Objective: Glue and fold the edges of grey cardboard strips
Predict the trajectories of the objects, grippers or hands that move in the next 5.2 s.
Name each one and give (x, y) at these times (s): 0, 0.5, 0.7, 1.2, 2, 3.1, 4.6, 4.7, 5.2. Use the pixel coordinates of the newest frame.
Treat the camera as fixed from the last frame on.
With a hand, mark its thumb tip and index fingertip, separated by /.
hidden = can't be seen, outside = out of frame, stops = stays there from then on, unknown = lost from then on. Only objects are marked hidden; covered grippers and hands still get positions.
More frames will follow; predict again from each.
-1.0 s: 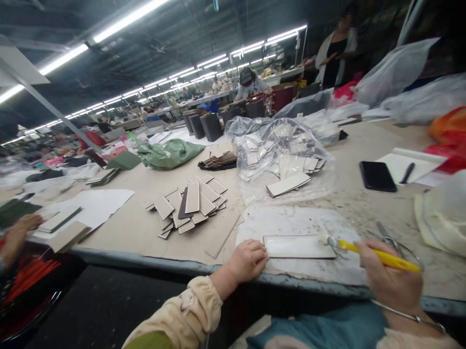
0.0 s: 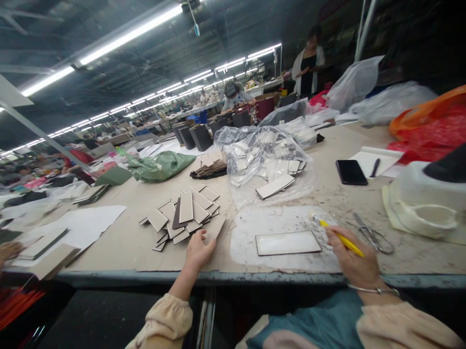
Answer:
yellow-handled glue brush: (338, 236) (325, 233) (328, 236) (337, 234) (331, 234) (335, 234) (347, 229) (345, 229) (336, 233)
grey cardboard strip: (213, 231) (246, 234) (284, 242) (294, 237) (287, 239) (287, 236) (310, 249) (303, 248) (296, 256)
left hand: (213, 239)/(206, 233) (238, 248)/(235, 231) (271, 257)/(273, 236) (252, 246)/(258, 242) (256, 252)/(262, 250) (257, 243)/(259, 239) (289, 253)/(295, 259) (283, 249)/(292, 258) (277, 250)/(275, 256)
right hand: (329, 236)/(327, 230) (318, 239)/(314, 231) (312, 241)/(317, 237) (321, 234)/(329, 236) (315, 233)/(323, 235) (321, 236)/(333, 241) (330, 238)/(345, 235) (328, 238)/(341, 234) (318, 237)/(330, 239)

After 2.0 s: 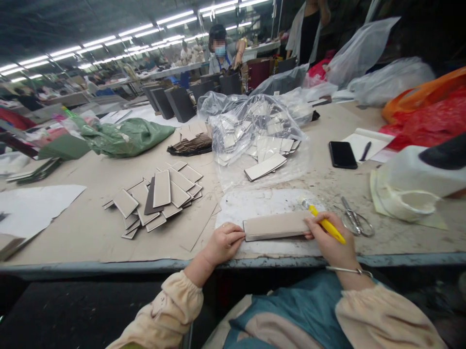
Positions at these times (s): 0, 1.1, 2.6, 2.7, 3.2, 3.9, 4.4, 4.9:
yellow-handled glue brush: (323, 221) (329, 222) (347, 219) (344, 219) (331, 221) (341, 218) (326, 215) (321, 216)
grey cardboard strip: (277, 226) (279, 225) (306, 241) (299, 240) (288, 247) (289, 223) (280, 223) (277, 223)
grey cardboard strip: hidden hidden hidden hidden (274, 246) (207, 216) (204, 222) (204, 222)
left hand: (242, 239)/(248, 237) (245, 233)/(247, 227) (280, 244)/(284, 247) (274, 239)/(280, 246) (266, 239)/(262, 244) (206, 227)/(206, 221) (242, 243)/(250, 239) (245, 242)/(251, 241)
right hand: (307, 220)/(314, 222) (314, 224)/(326, 229) (328, 229)/(343, 225) (324, 228)/(338, 224) (311, 226)/(324, 227) (322, 217)/(331, 221) (309, 219)/(318, 221) (305, 218)/(313, 220)

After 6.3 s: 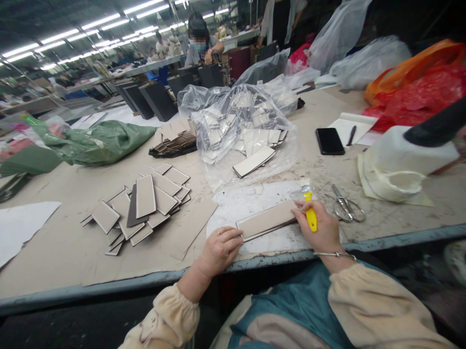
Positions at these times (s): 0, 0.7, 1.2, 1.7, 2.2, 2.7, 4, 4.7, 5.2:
yellow-handled glue brush: (309, 207) (308, 207) (307, 207) (305, 206) (303, 206) (302, 206) (274, 218) (285, 210) (305, 203)
grey cardboard strip: (268, 219) (268, 219) (267, 219) (266, 220) (267, 219) (267, 220) (271, 223) (271, 223) (277, 226)
left hand: (239, 244)/(245, 242) (239, 245)/(245, 242) (239, 244)/(245, 241) (239, 244)/(245, 241) (239, 243)/(246, 241) (240, 243)/(247, 241) (241, 242)/(246, 244) (242, 242)/(245, 245) (256, 233)/(248, 222)
right hand: (296, 210)/(303, 211) (295, 209)/(301, 211) (294, 209)/(300, 211) (294, 209)/(298, 210) (295, 210)/(295, 209) (296, 211)/(294, 211) (271, 228)/(270, 227) (272, 227)/(278, 216) (293, 210)/(294, 206)

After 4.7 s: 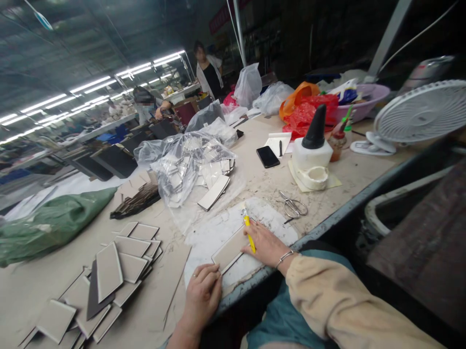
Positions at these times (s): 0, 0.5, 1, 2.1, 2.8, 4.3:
yellow-handled glue brush: (248, 229) (258, 217) (259, 221) (260, 225) (257, 226) (324, 170)
white panel with dark edges: (233, 250) (235, 248) (242, 265) (82, 299) (86, 283) (86, 283)
grey cardboard strip: (233, 250) (236, 249) (243, 266) (82, 299) (86, 283) (86, 283)
white panel with dark edges: (214, 192) (214, 192) (214, 192) (214, 192) (214, 190) (233, 252)
left hand: (219, 279)/(223, 280) (231, 262)/(222, 253) (235, 273)/(227, 285) (92, 284)/(77, 285) (212, 205)/(206, 199) (220, 275)/(219, 265)
right hand: (243, 250)/(244, 237) (252, 227)/(251, 224) (251, 228)/(256, 228) (252, 231)/(254, 232) (248, 232)/(248, 230) (317, 168)/(321, 178)

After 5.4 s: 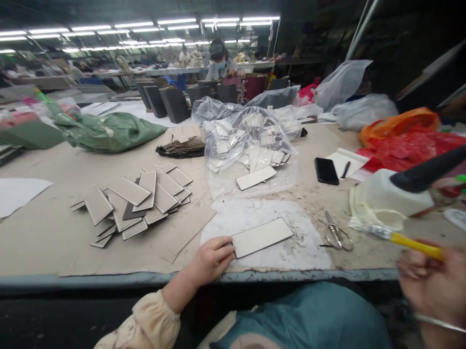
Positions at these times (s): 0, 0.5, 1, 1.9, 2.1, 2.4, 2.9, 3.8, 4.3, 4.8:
yellow-handled glue brush: (404, 240) (275, 237) (265, 237) (312, 234) (304, 237) (270, 241) (291, 240) (290, 240) (264, 237) (325, 242)
right hand: (453, 243)/(419, 247) (276, 231)/(268, 235) (263, 233)/(259, 237) (308, 229)/(303, 237) (301, 232)/(293, 233) (268, 237)/(264, 240) (288, 236)/(288, 253) (287, 237)/(281, 237) (263, 233)/(261, 246) (327, 235)/(315, 235)

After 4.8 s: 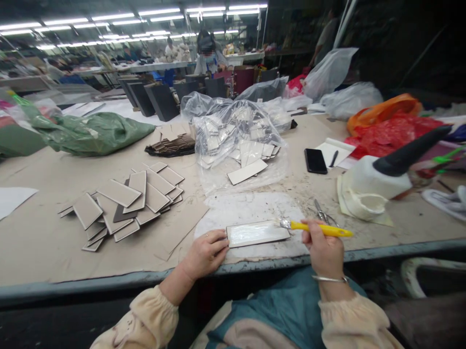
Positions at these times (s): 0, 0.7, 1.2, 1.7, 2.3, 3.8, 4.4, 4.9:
yellow-handled glue brush: (312, 228) (291, 228) (318, 232) (314, 231) (309, 230) (317, 231) (302, 228) (297, 225)
grey cardboard strip: (182, 230) (182, 230) (182, 230) (182, 225) (179, 218) (276, 227) (260, 230) (258, 230)
left hand: (225, 249)/(232, 244) (225, 249)/(231, 245) (201, 237)/(200, 223) (182, 233)/(179, 221) (178, 228)/(171, 216) (228, 222)/(233, 220) (225, 246)/(234, 244) (225, 247)/(233, 244)
right hand: (313, 221)/(302, 223) (289, 223)/(285, 236) (315, 225)/(305, 224) unknown

